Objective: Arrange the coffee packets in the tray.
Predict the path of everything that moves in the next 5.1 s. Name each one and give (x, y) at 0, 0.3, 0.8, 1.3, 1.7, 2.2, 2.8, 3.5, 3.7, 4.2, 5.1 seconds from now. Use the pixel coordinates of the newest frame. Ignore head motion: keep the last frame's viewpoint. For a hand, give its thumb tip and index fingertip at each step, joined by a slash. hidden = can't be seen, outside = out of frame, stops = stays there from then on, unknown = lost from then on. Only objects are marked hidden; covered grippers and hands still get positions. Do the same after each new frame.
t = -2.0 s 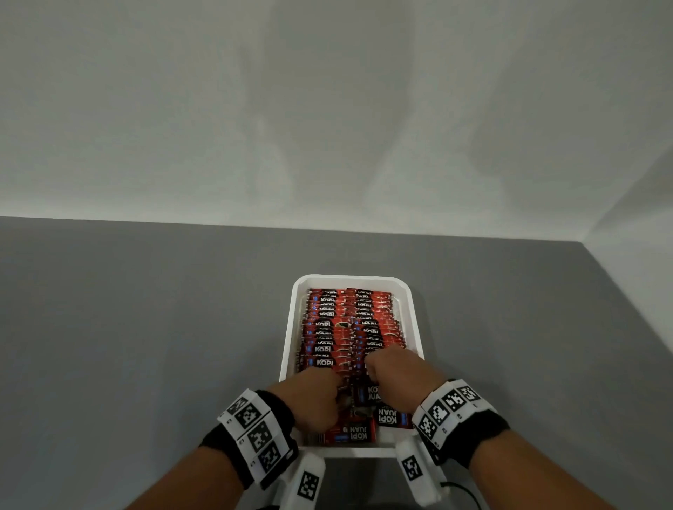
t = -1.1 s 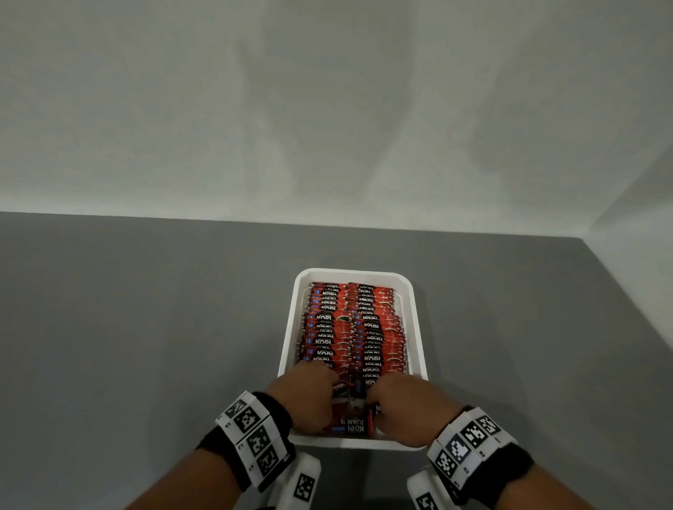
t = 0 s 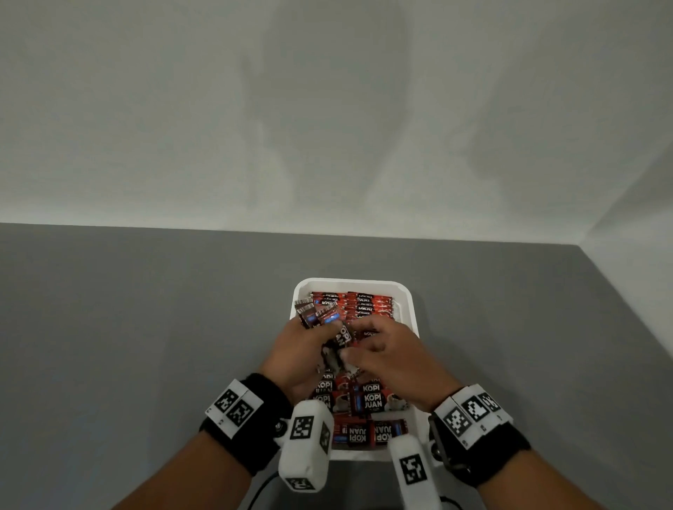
bunch of red coffee packets: (321, 326) (307, 319) (295, 318) (298, 339) (310, 332) (297, 329) (316, 356) hidden hidden hidden hidden
red Kopi Juan coffee packet: hidden (348, 320) (350, 353) (323, 400) (325, 405) (325, 405) (325, 405) (325, 405) hidden hidden hidden
red Kopi Juan coffee packet: hidden hidden hidden hidden hidden (356, 348) (373, 402) (373, 408) (373, 408) (373, 408) hidden
red Kopi Juan coffee packet: hidden hidden hidden hidden hidden hidden hidden (343, 354) (327, 401) hidden hidden
left hand: (339, 326)/(350, 320) (332, 318)/(340, 319) (317, 322)/(322, 321) (312, 335)/(312, 328) (329, 323)/(333, 317) (322, 331)/(327, 330) (319, 363)/(333, 351) (314, 345)/(313, 338) (311, 365)/(317, 364) (329, 437)/(335, 439) (348, 469)/(352, 428)
right hand: (342, 351)/(345, 330) (362, 323)/(365, 311) (363, 353)/(367, 340) (339, 398)/(347, 390) (350, 343)/(344, 333) (361, 353)/(357, 346) (393, 384)/(388, 387) (359, 362)/(357, 357) (349, 392)/(340, 390) (367, 393)/(364, 398) (372, 473)/(370, 435)

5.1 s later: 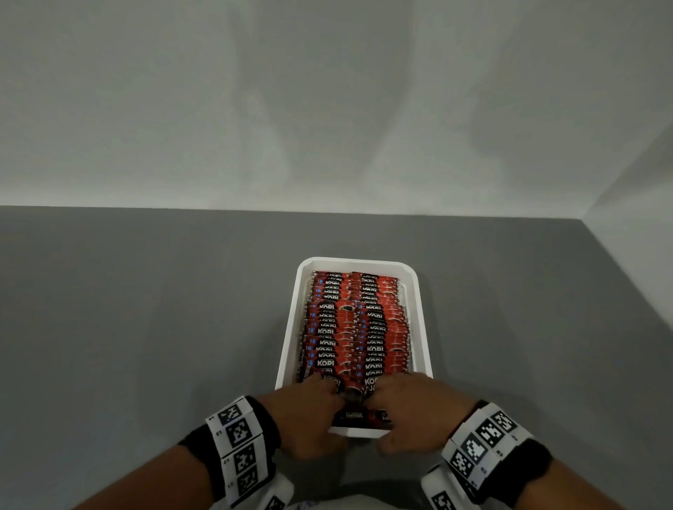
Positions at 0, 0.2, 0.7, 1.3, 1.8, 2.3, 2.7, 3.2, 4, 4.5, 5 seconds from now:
bunch of red coffee packets: (356, 416) (356, 414) (353, 390) (318, 330) (341, 382) (341, 382) (321, 335) (337, 315) (308, 282) (327, 300) (304, 279)
red Kopi Juan coffee packet: hidden hidden hidden (340, 416) (356, 412) (370, 409) (365, 327) hidden hidden hidden hidden
red Kopi Juan coffee packet: hidden hidden hidden hidden hidden hidden hidden hidden (354, 285) (387, 284) (413, 275)
left hand: (348, 444)/(352, 405) (349, 445)/(355, 412) (346, 395)/(347, 398) (331, 343)/(344, 330) (339, 392)/(357, 383) (338, 385)/(350, 374) (342, 302)/(359, 312) (359, 305)/(364, 305) (342, 293)/(345, 291) (338, 290)/(358, 289) (344, 290)/(337, 277)
right hand: (372, 448)/(370, 412) (372, 448)/(375, 421) (377, 402)/(377, 410) (357, 378)/(340, 370) (353, 443)/(354, 425) (366, 417)/(360, 422) (369, 329)/(376, 322) (333, 372)/(332, 281) (374, 287)/(380, 269) (367, 277)/(364, 292) (373, 292)/(378, 288)

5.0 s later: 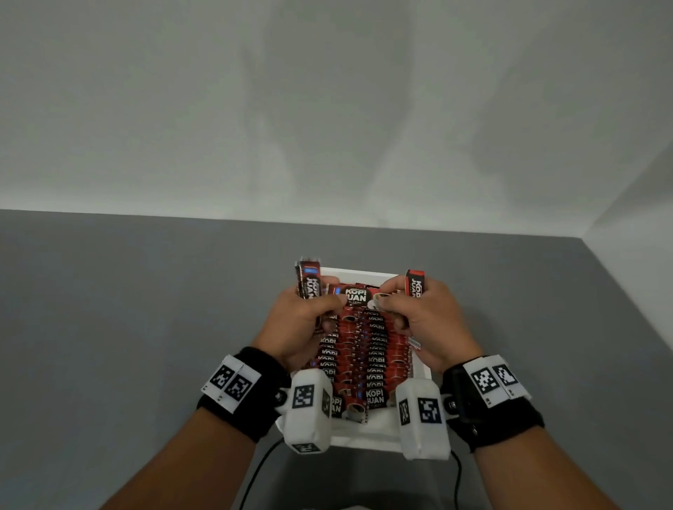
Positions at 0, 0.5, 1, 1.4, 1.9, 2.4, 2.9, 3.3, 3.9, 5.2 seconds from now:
bunch of red coffee packets: (309, 287) (319, 288) (336, 296) (316, 295) (323, 310) (360, 297) (359, 302) (358, 307) (339, 291) hidden
red Kopi Juan coffee packet: (415, 286) (377, 295) (396, 276) (410, 272) (404, 290) (396, 281) hidden hidden hidden hidden
left hand: (348, 299)/(341, 287) (357, 305)/(347, 298) (353, 300)/(367, 305) (346, 299)/(342, 304) (337, 314)/(353, 299) (360, 314)/(352, 309) (379, 318)/(365, 316) (369, 298)/(366, 301) (360, 292)/(356, 282) (317, 411)/(335, 404)
right hand: (376, 302)/(381, 299) (356, 326)/(360, 297) (359, 274)/(361, 279) (376, 267)/(378, 277) (381, 291)/(375, 284) (362, 285)/(360, 293) (349, 275)/(353, 286) (342, 358)/(349, 254) (355, 317)/(361, 289) (378, 421)/(374, 389)

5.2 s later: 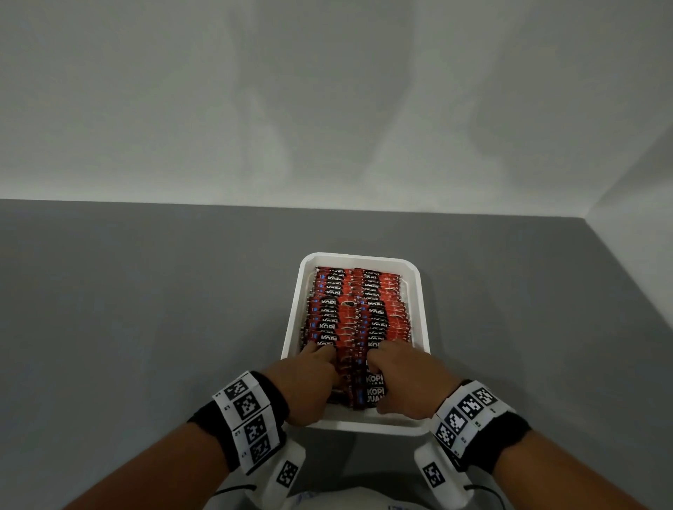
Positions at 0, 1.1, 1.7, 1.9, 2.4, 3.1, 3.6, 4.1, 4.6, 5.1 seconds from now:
bunch of red coffee packets: hidden (314, 291) (292, 310) (294, 310) (313, 299) (303, 321) (321, 338) hidden hidden hidden
red Kopi Juan coffee packet: hidden (351, 299) (324, 394) (323, 396) (324, 398) (324, 398) (324, 398) (324, 398) hidden hidden
red Kopi Juan coffee packet: hidden hidden hidden hidden hidden (374, 384) (378, 406) stops
red Kopi Juan coffee packet: hidden hidden hidden hidden hidden hidden hidden (340, 367) (334, 403) (334, 406)
left hand: (317, 396)/(335, 388) (344, 295)/(348, 287) (301, 315)/(317, 300) (303, 313)/(319, 302) (338, 305)/(341, 294) (310, 318)/(324, 315) (327, 342)/(328, 327) (329, 359)/(336, 357) (321, 383)/(335, 387) (323, 384)/(338, 384)
right hand: (378, 404)/(374, 373) (362, 303)/(362, 300) (344, 389)/(338, 391) (344, 389)/(337, 387) (347, 322)/(350, 306) (376, 377)/(375, 379) (397, 383)/(394, 392) (366, 369)/(357, 348) (364, 391)/(358, 390) (392, 397)/(389, 399)

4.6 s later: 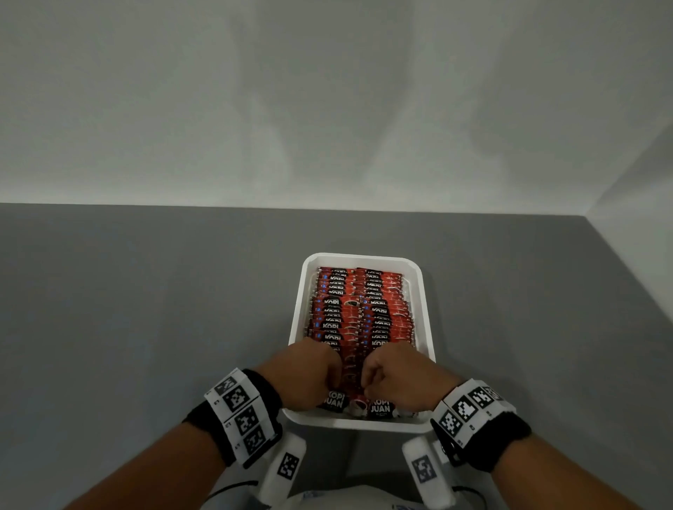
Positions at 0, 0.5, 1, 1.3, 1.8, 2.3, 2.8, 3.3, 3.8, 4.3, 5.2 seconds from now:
left hand: (325, 381)/(338, 385) (326, 383)/(342, 383) (347, 356)/(348, 315) (355, 333)/(347, 293) (350, 336)/(350, 299) (355, 355)/(347, 313) (348, 374)/(344, 326) (342, 389)/(344, 342) (339, 378)/(343, 371) (335, 392)/(344, 386) (334, 393)/(339, 387)
right hand: (368, 390)/(362, 388) (396, 395)/(393, 397) (362, 366)/(367, 316) (357, 344)/(368, 304) (361, 340)/(367, 301) (361, 357)/(371, 312) (365, 371)/(375, 321) (367, 391)/(374, 341) (390, 370)/(374, 368) (395, 386)/(386, 389) (370, 399)/(374, 394)

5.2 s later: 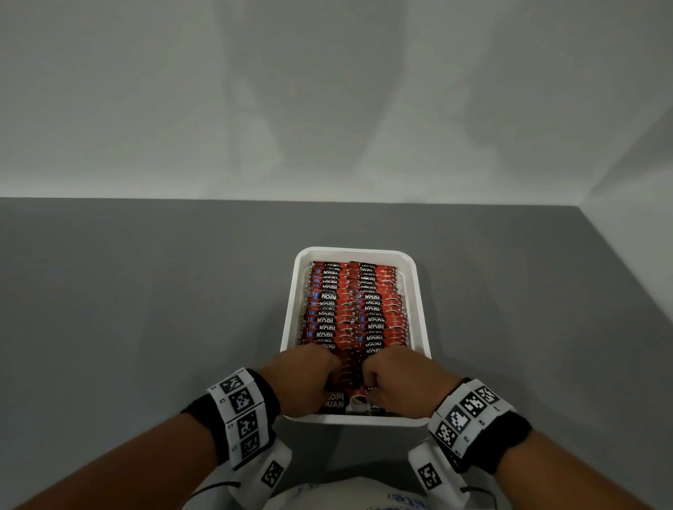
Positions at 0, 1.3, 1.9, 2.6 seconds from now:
left hand: (329, 386)/(334, 380) (334, 398)/(340, 315) (344, 394)/(348, 316) (338, 393)/(344, 317)
right hand: (365, 391)/(369, 386) (372, 400)/(368, 319) stops

